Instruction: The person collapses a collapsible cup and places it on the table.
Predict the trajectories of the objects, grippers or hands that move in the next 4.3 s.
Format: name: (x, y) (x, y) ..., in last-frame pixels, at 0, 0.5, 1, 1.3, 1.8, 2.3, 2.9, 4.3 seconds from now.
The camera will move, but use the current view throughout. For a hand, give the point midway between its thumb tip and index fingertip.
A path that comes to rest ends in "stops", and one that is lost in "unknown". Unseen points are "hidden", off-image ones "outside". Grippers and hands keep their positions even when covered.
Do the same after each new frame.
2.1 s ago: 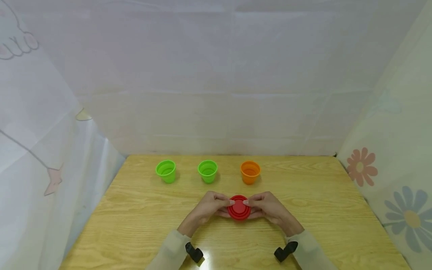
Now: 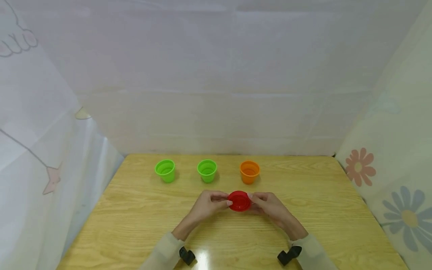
red collapsible cup: (239, 201) (241, 204) (242, 204) (242, 203) (243, 200) (262, 196) (282, 189) (289, 179)
left hand: (227, 201) (228, 203) (228, 203) (229, 202) (229, 200) (248, 194) (268, 186) (276, 176)
right hand: (241, 196) (243, 200) (245, 200) (246, 200) (247, 199) (265, 195) (286, 188) (291, 176)

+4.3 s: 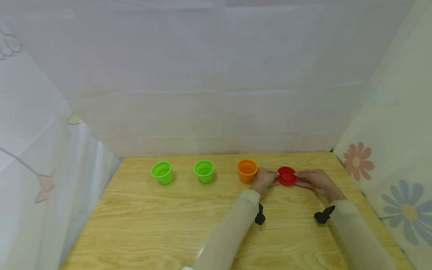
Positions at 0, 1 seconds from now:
left hand: (274, 174) (275, 189)

